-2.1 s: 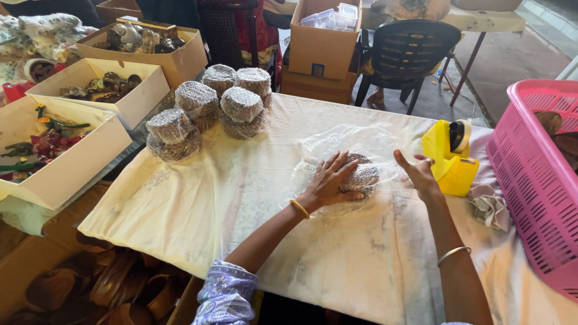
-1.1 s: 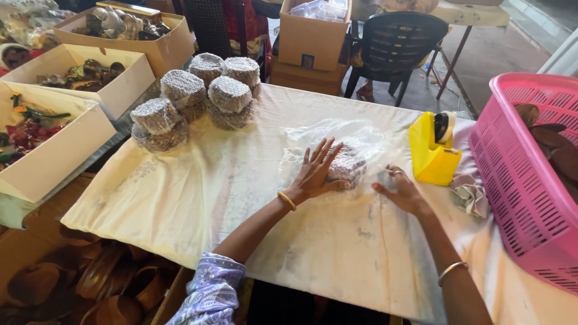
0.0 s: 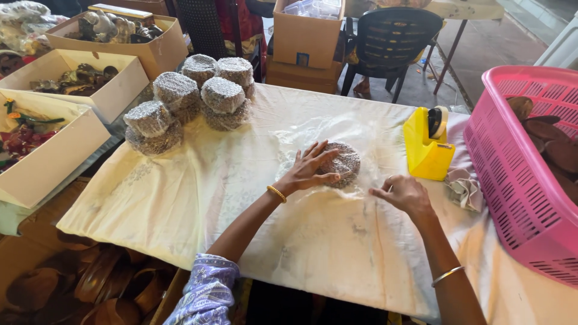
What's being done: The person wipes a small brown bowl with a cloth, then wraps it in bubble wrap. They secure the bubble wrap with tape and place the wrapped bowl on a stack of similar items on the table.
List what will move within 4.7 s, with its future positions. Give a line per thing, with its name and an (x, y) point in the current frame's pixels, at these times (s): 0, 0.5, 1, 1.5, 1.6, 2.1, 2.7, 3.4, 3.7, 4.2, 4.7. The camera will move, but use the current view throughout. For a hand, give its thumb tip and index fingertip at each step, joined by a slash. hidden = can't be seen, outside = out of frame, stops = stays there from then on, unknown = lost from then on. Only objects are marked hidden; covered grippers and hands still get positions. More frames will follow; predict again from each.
small brown wooden bowl: (338, 165) (338, 165) (339, 164) (340, 158) (342, 159) (342, 157) (356, 155) (341, 158) (336, 161) (335, 165) (337, 171)
clear bubble wrap sheet: (336, 161) (339, 163) (339, 159) (340, 157) (341, 158) (341, 157) (346, 156) (338, 161) (333, 164) (329, 167) (328, 173)
left hand: (339, 182)/(338, 151) (328, 202)/(345, 149) (333, 197)/(339, 139) (333, 189)/(318, 135) (333, 188)/(317, 133) (333, 182)/(317, 136) (343, 148)/(339, 160) (328, 147)/(323, 129) (333, 141)/(328, 131) (319, 134)/(319, 134) (320, 131)/(319, 134)
right hand: (371, 192)/(384, 193) (386, 193)/(407, 190) (339, 188)/(348, 140) (343, 185)/(359, 137) (344, 189)/(360, 140) (343, 182)/(360, 146) (373, 137)/(395, 154) (356, 158)/(361, 139) (339, 155)/(337, 138) (337, 170)/(335, 141) (332, 179)/(336, 146)

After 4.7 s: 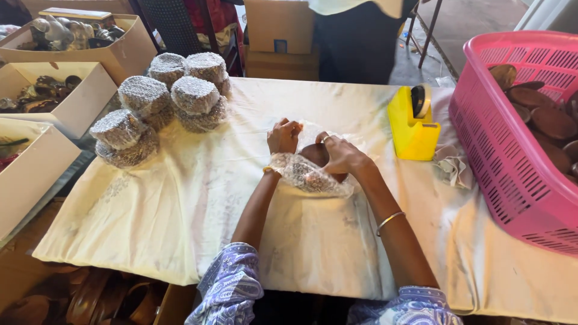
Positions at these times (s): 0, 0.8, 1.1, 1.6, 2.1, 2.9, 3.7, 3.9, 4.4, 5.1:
clear bubble wrap sheet: (312, 170) (321, 165) (321, 166) (320, 166) (318, 170) (318, 168) (325, 166) (325, 167) (327, 163) (323, 162)
left hand: (300, 126)/(299, 129) (307, 130)/(307, 120) (305, 128)/(307, 124) (306, 132)/(313, 127) (312, 149)/(323, 140) (306, 165)/(325, 150) (307, 165)/(323, 139) (310, 165)/(327, 144) (313, 166)/(331, 147) (314, 167)/(328, 150)
right hand: (317, 177)/(318, 141) (347, 137)/(359, 129) (332, 149)/(340, 139) (331, 153)/(336, 129) (322, 151)/(324, 131) (346, 143)/(341, 135) (363, 147)/(371, 144) (370, 140)/(373, 138) (345, 127)/(346, 125) (340, 148)/(337, 130)

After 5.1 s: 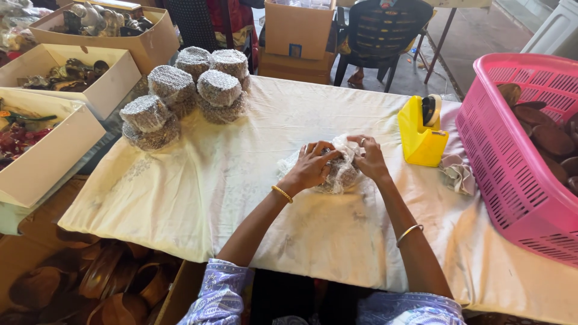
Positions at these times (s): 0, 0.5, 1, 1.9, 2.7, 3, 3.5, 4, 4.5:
left hand: (325, 170)/(340, 154) (326, 169)/(346, 152) (329, 171)/(346, 154) (323, 157)/(332, 152) (326, 159)/(333, 155) (321, 154)/(333, 155) (332, 157)/(328, 164) (330, 158)/(331, 158) (330, 160)/(330, 163)
right hand: (351, 153)/(350, 136) (366, 138)/(362, 144) (346, 146)/(339, 136) (337, 144)/(348, 143) (338, 193)/(338, 186) (338, 161)/(341, 158) (334, 157)/(347, 150) (351, 173)/(370, 164) (343, 165)/(348, 158)

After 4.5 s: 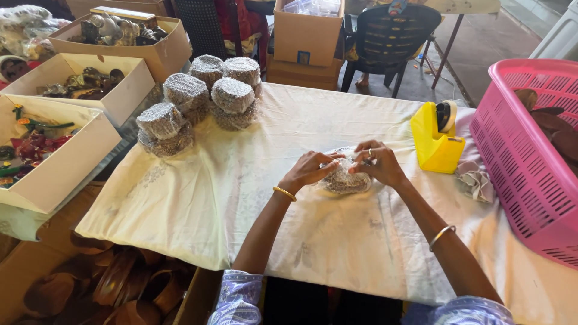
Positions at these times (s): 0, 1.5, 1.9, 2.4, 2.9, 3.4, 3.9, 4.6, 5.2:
clear bubble wrap sheet: (345, 171) (338, 173) (339, 179) (342, 182) (338, 183) (341, 180) (337, 180) (345, 173) (348, 172)
left hand: (337, 165)/(337, 167) (301, 169)/(323, 143) (314, 172)/(322, 162) (336, 170)/(345, 159) (324, 174)/(350, 152) (339, 166)/(347, 152) (337, 162)/(337, 147) (342, 166)/(341, 148) (346, 164)/(343, 150)
right hand: (351, 170)/(355, 163) (348, 160)/(349, 157) (348, 168)/(348, 163) (347, 174)/(348, 169) (345, 173)/(353, 163) (361, 196)/(359, 144) (345, 212)/(333, 161) (346, 184)/(351, 174) (353, 174)/(355, 166)

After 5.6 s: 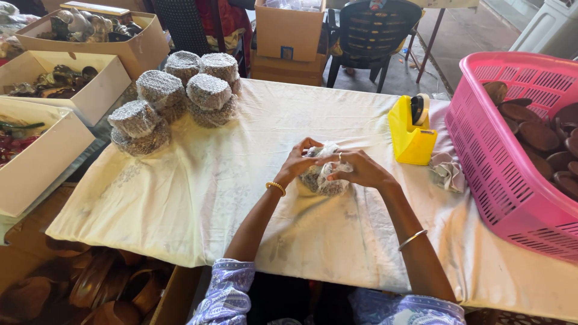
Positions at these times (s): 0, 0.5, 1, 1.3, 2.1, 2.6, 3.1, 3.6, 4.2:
left hand: (324, 161)/(321, 147) (327, 163)/(321, 147) (331, 169)/(321, 148) (333, 168)/(322, 146) (331, 170)/(324, 146) (330, 185)/(327, 137) (308, 146)/(303, 123) (330, 163)/(337, 149) (336, 166)/(340, 153)
right hand: (327, 180)/(322, 163) (328, 176)/(334, 164) (339, 175)/(337, 163) (356, 157)/(357, 150) (333, 144)/(342, 145) (335, 142)/(349, 138) (345, 145)/(348, 147) (347, 146)/(348, 146) (411, 119)/(416, 119)

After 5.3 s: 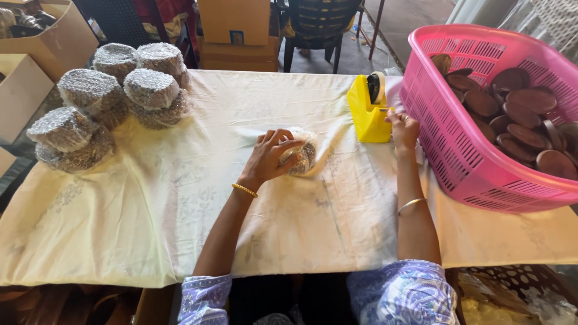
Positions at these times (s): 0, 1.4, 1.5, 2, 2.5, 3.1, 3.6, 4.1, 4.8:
strip of clear tape: (384, 109) (309, 138) (310, 141) hidden hidden hidden hidden hidden hidden
left hand: (300, 158)/(302, 145) (301, 159)/(303, 143) (300, 158)/(302, 143) (298, 181)/(301, 143) (276, 168)/(291, 139) (273, 145)/(277, 136) (297, 151)/(279, 136) stops
right hand: (391, 110)/(387, 119) (310, 139)/(331, 147) (311, 138)/(322, 147) (323, 119)/(315, 114) (320, 122)/(314, 132) (323, 145)/(318, 149) (415, 112)/(418, 116) (396, 95)/(393, 118) (388, 98)/(388, 105)

